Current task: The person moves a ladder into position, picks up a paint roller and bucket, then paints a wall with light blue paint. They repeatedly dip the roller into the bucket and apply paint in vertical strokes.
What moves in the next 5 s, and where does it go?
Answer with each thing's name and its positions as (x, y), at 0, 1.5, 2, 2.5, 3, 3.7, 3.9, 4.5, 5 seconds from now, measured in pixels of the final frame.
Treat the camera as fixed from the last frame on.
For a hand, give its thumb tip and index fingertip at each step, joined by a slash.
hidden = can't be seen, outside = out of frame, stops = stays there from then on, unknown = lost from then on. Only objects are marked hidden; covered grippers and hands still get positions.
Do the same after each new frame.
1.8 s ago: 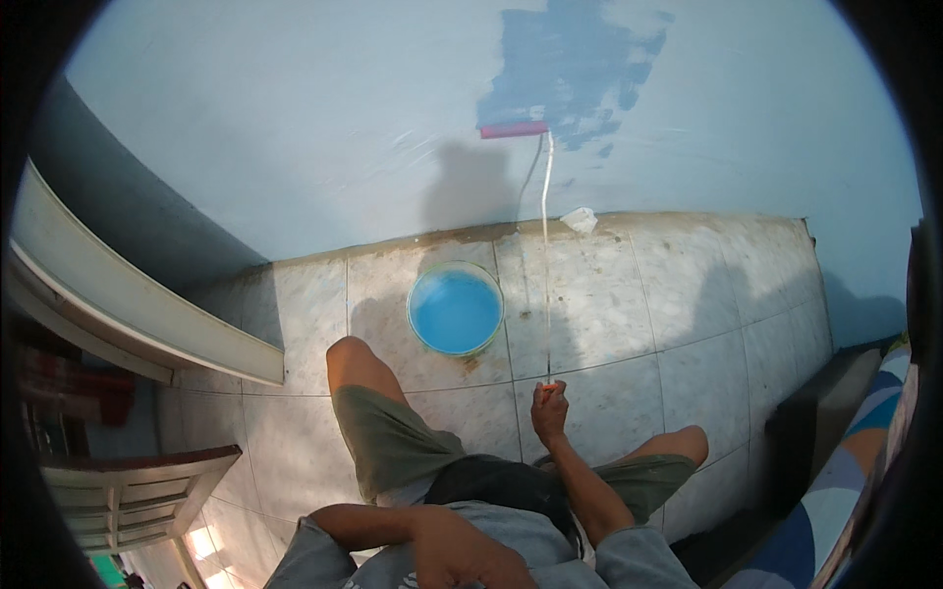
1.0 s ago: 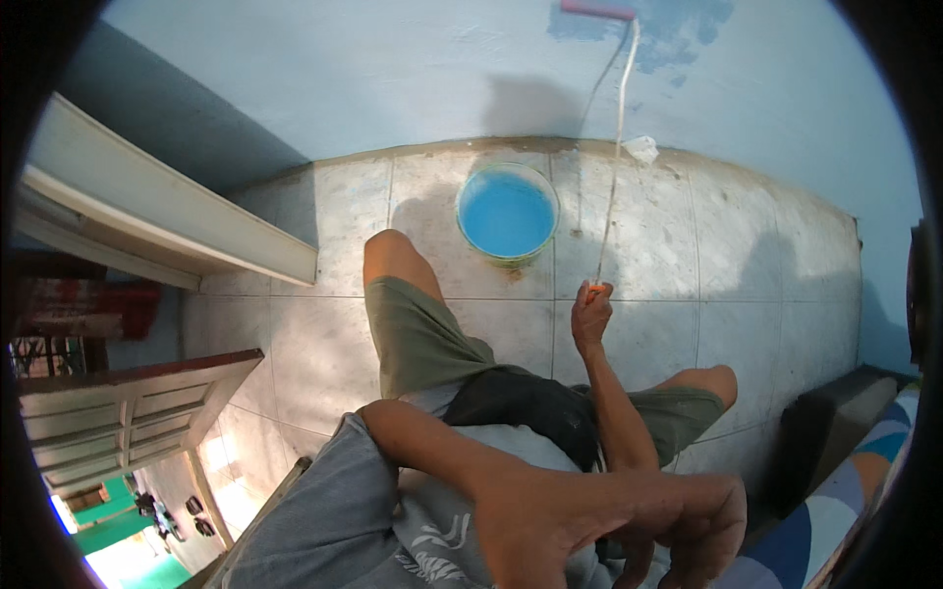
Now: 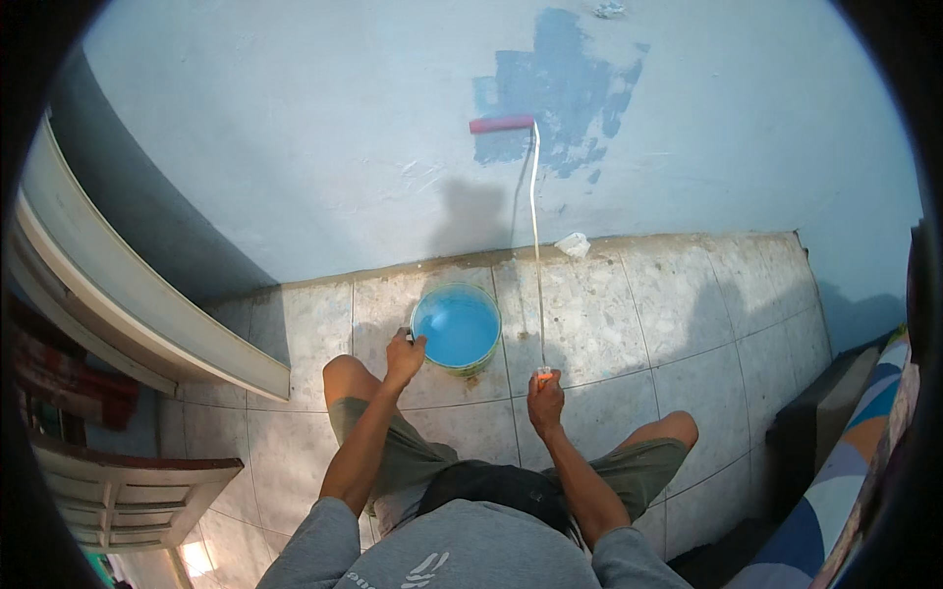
long-handled pink paint roller: (535, 228) (514, 228) (518, 211) (552, 203) (555, 179) (532, 198) (531, 241) (541, 248) (538, 236)
left hand: (424, 339)/(413, 334) (379, 346)/(378, 352) stops
right hand: (535, 375)/(549, 373) (509, 377)/(525, 372) (517, 371)/(533, 365) (536, 366)/(550, 362) (546, 345)/(561, 341) (526, 356)/(540, 352) (529, 382)/(544, 378) (537, 393)/(552, 390) (532, 384)/(546, 381)

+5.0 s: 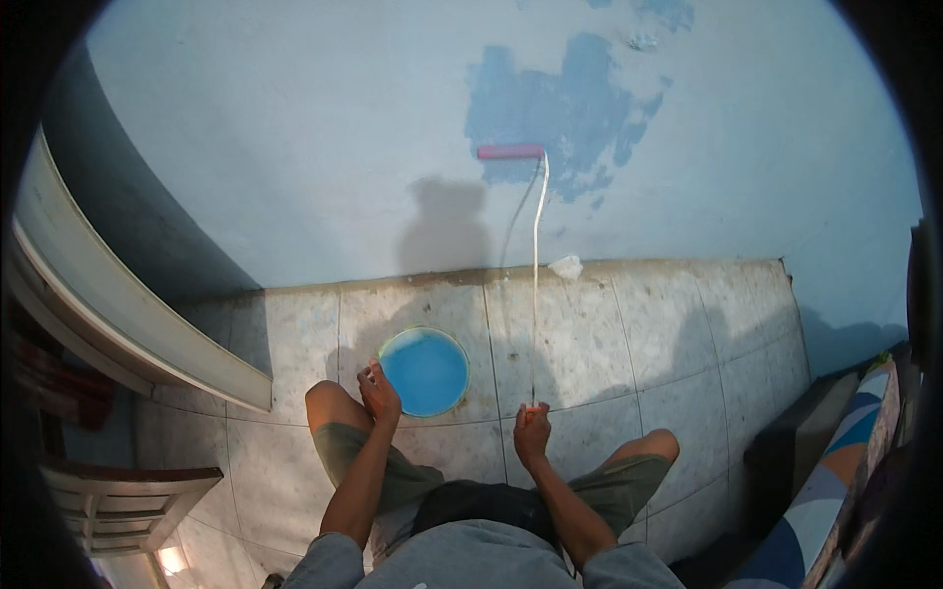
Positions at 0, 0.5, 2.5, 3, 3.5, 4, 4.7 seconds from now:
long-handled pink paint roller: (535, 258) (544, 264) (523, 178) (524, 235) (486, 198) (416, 112) (426, 159)
right hand: (522, 406)/(536, 404) (534, 407)/(547, 405) (510, 359)/(525, 356) (526, 406)/(542, 396) (503, 402)/(509, 393) (424, 338)/(434, 333) (437, 360)/(448, 351)

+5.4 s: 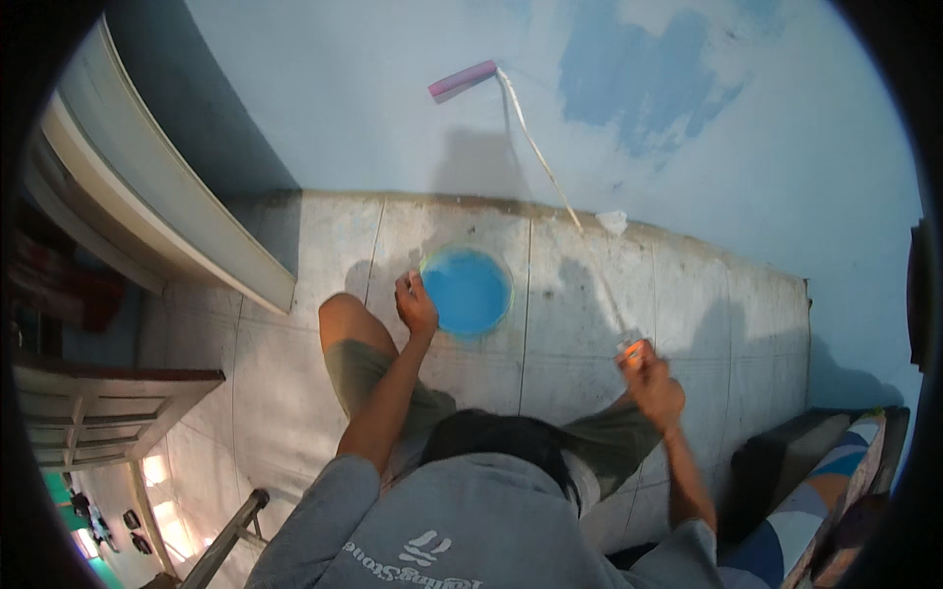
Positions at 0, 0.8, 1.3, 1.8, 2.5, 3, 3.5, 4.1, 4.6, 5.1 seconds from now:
long-handled pink paint roller: (556, 184) (555, 295) (536, 284) (548, 295) (530, 317) (481, 274) (456, 280) (450, 299) (475, 158) (511, 83)
bucket of light blue paint: (464, 292) (464, 292) (464, 292) (464, 292) (460, 288) (391, 258) (369, 260) stops
left hand: (413, 276)/(410, 274) (402, 279)/(403, 277) (405, 276)/(406, 276) (405, 276)/(408, 280) (417, 264)/(411, 266) (345, 263)/(341, 270) (329, 276)/(334, 281) stops
right hand: (619, 360)/(627, 355) (706, 345)/(707, 320) (669, 297)/(669, 274) (697, 334)/(701, 319) (669, 386)/(674, 369) (623, 346)/(630, 334) (604, 337)/(606, 321) (601, 373)/(609, 356) (568, 339)/(575, 337) (504, 279)/(511, 278)

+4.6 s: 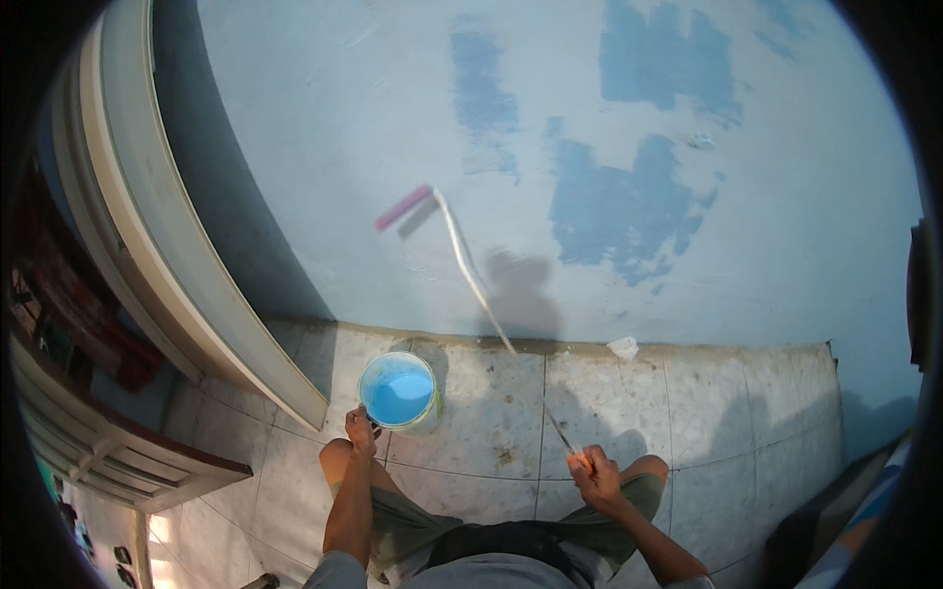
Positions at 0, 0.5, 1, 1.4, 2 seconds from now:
long-handled pink paint roller: (488, 309) (516, 238) (501, 246) (498, 246) (551, 296)
right hand: (571, 464)/(580, 462) (514, 415)/(522, 413) (490, 411)/(494, 417) (487, 412)/(490, 420) (526, 453)/(530, 457)

